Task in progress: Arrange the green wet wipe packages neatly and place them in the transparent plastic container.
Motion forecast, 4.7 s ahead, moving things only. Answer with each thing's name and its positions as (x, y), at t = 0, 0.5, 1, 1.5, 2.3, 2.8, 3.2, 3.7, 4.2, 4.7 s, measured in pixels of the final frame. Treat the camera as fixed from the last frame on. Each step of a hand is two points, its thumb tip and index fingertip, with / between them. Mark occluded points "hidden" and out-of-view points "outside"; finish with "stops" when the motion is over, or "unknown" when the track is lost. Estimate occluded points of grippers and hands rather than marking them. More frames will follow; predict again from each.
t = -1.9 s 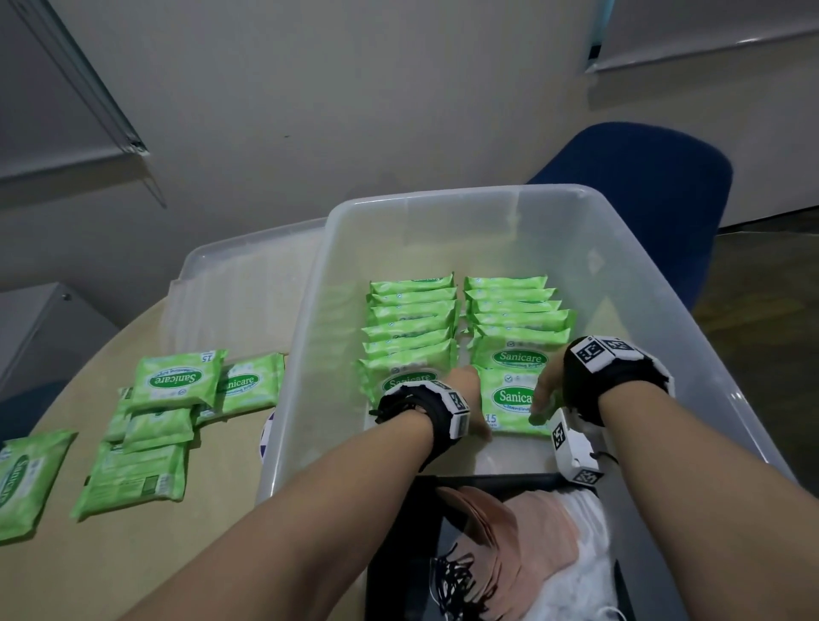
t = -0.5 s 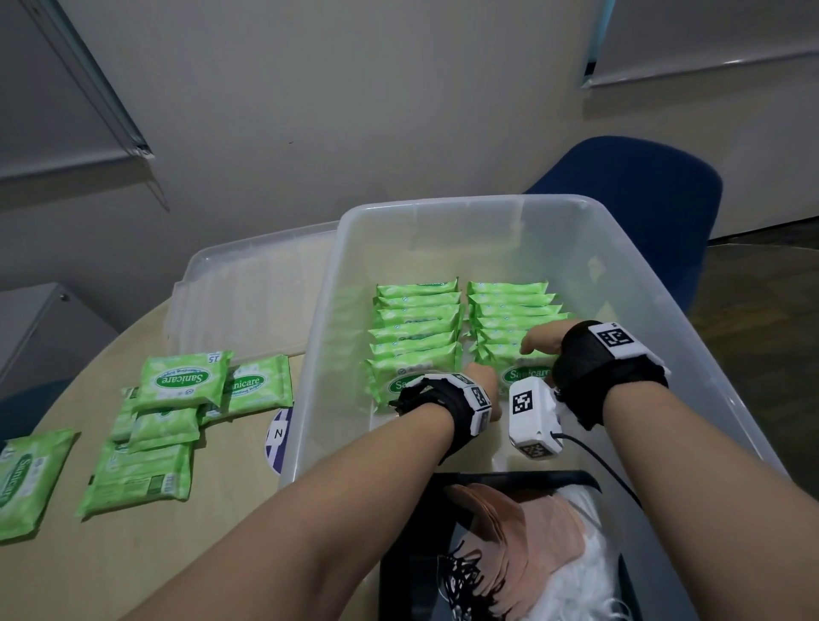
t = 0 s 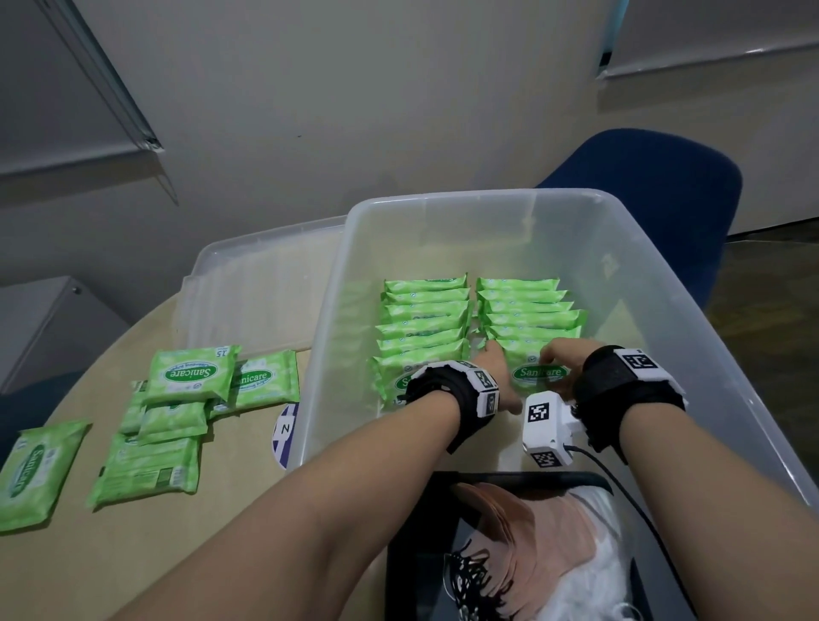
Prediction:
green wet wipe pack: (36, 474) (36, 474) (37, 461) (38, 449) (65, 481) (65, 269) (359, 250) (459, 341) (446, 383) (412, 379)
green wet wipe pack: (191, 374) (191, 374) (191, 374) (179, 375) (173, 390) (143, 232) (497, 237) (528, 366) (519, 379) (519, 369)
right hand: (541, 363)/(552, 357) (449, 231)/(461, 249) (122, 369)/(132, 367) (192, 394)/(206, 375) (152, 418)/(214, 362) (28, 223)/(114, 243) (469, 236)/(492, 235) (537, 388)/(532, 330) (544, 381)/(523, 358) (537, 363)/(534, 360)

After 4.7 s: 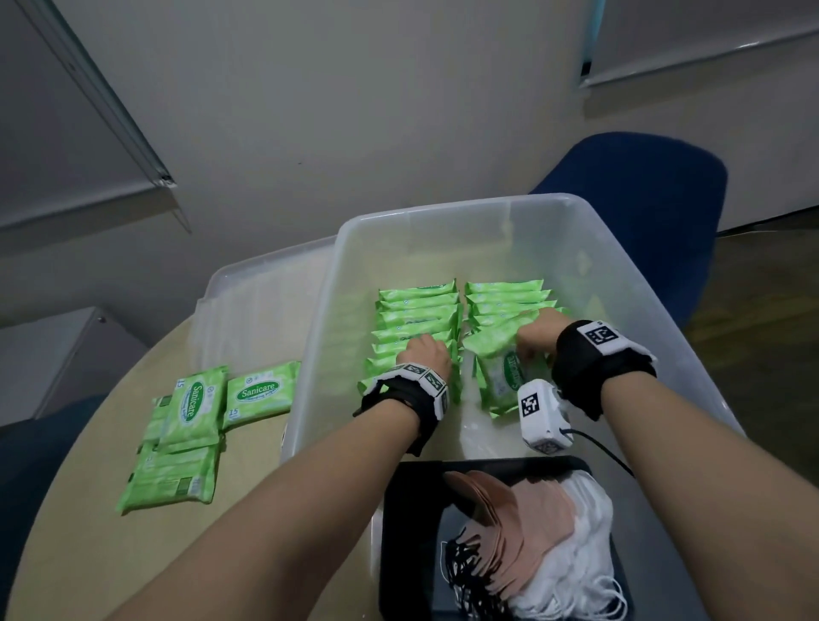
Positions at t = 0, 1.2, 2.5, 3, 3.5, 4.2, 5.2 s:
green wet wipe pack: (407, 380) (453, 440) (453, 440) (435, 410) (417, 381) (413, 392) (413, 392)
green wet wipe pack: (507, 365) (524, 415) (527, 394) (521, 408) (515, 422) (521, 421) (521, 384)
left hand: (432, 353)/(429, 347) (498, 409)/(491, 370) (492, 351)/(490, 326) unknown
right hand: (523, 358)/(519, 355) (536, 411)/(547, 401) (534, 379)/(544, 371) unknown

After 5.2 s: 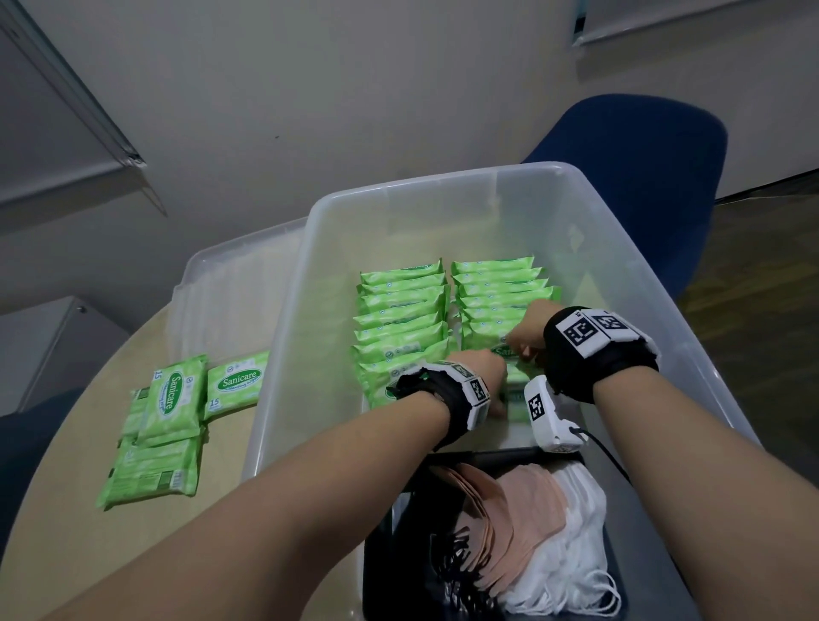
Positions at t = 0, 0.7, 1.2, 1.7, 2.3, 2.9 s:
green wet wipe pack: (394, 379) hidden hidden hidden (342, 408) hidden
green wet wipe pack: (509, 365) (503, 365) (498, 365) (490, 401) stops

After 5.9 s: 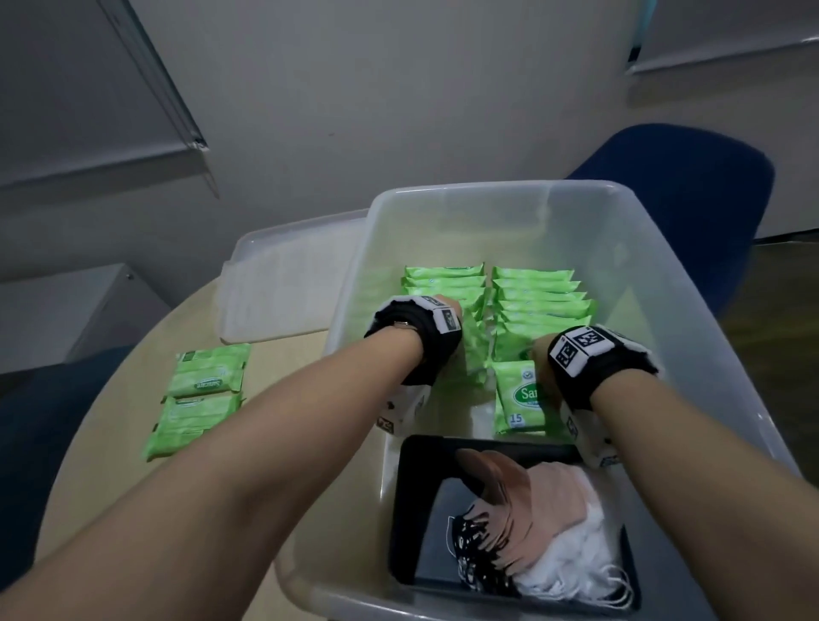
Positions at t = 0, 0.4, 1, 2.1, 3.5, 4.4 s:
green wet wipe pack: hidden hidden (529, 426) (535, 383) hidden hidden
green wet wipe pack: (209, 370) (209, 370) (209, 370) (209, 370) (209, 370) (231, 377)

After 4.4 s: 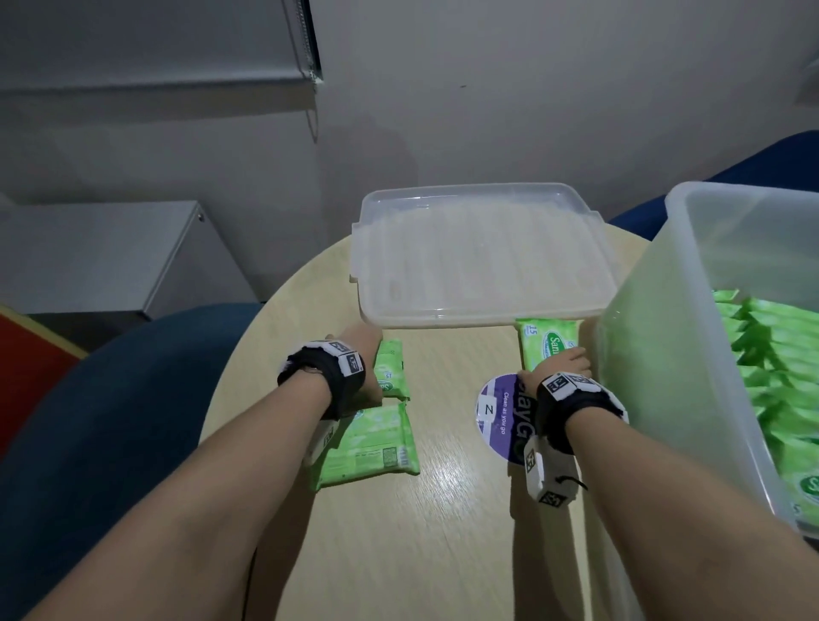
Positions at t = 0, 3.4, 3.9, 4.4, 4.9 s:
green wet wipe pack: (381, 368) (739, 487) stops
green wet wipe pack: (550, 348) (814, 412) (818, 426) outside outside
left hand: (382, 400)/(375, 346) outside (807, 424)/(783, 388) outside/(818, 359) (652, 284)/(673, 290)

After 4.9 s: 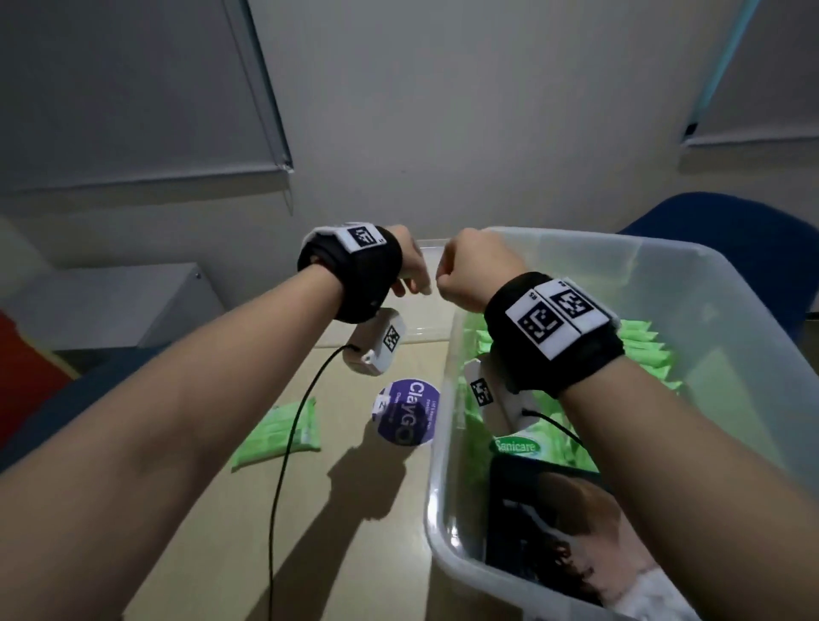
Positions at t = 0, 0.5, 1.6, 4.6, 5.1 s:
green wet wipe pack: (596, 442) (573, 456) hidden hidden (655, 480)
green wet wipe pack: (278, 434) (281, 429) (333, 268) hidden (505, 419)
left hand: (422, 284)/(423, 284) (281, 446)/(281, 396) (350, 269)/(367, 270) unknown
right hand: (435, 277)/(438, 271) (316, 368)/(322, 367) (446, 300)/(477, 278) unknown

